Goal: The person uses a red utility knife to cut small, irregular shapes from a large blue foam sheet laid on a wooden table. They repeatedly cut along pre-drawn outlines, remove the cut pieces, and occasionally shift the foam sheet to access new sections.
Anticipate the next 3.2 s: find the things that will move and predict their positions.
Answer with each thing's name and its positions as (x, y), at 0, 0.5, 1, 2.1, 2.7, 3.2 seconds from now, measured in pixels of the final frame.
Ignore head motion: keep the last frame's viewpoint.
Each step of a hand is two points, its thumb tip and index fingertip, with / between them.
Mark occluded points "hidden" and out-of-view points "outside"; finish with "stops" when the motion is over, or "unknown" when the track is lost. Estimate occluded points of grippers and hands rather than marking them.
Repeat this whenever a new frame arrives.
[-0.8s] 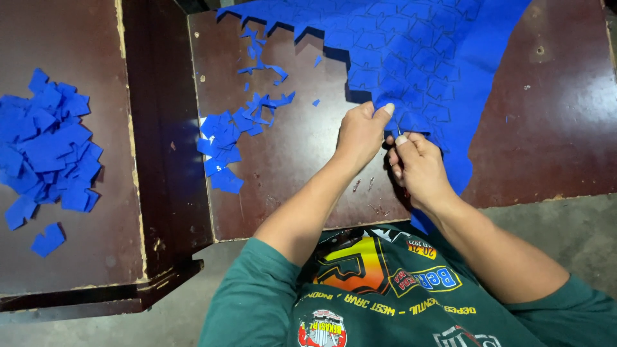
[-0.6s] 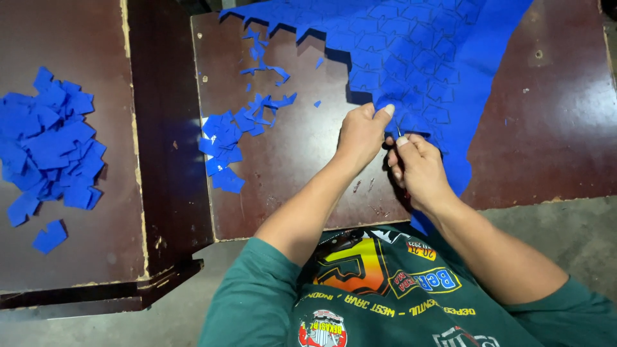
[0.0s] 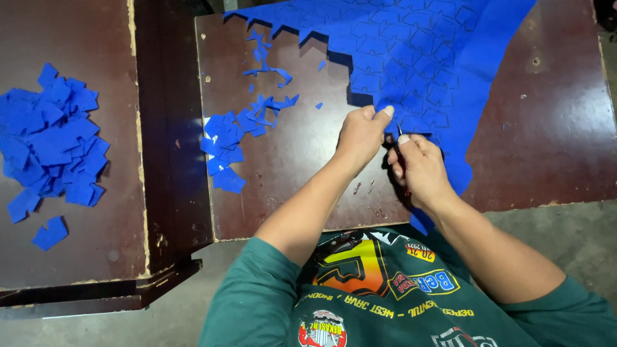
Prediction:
red-handled cutting tool: (401, 151) (401, 152) (400, 151) (400, 163) (431, 112) (390, 156)
left hand: (387, 113)/(387, 127) (389, 113)/(389, 127) (385, 112)/(386, 125) (385, 113)/(389, 126) (382, 133)/(383, 127) (357, 124)/(359, 122)
right hand: (400, 135)/(389, 157) (399, 137)/(387, 144) (398, 135)/(387, 157) (397, 140)/(384, 161) (435, 99)/(423, 95) (388, 138)/(379, 139)

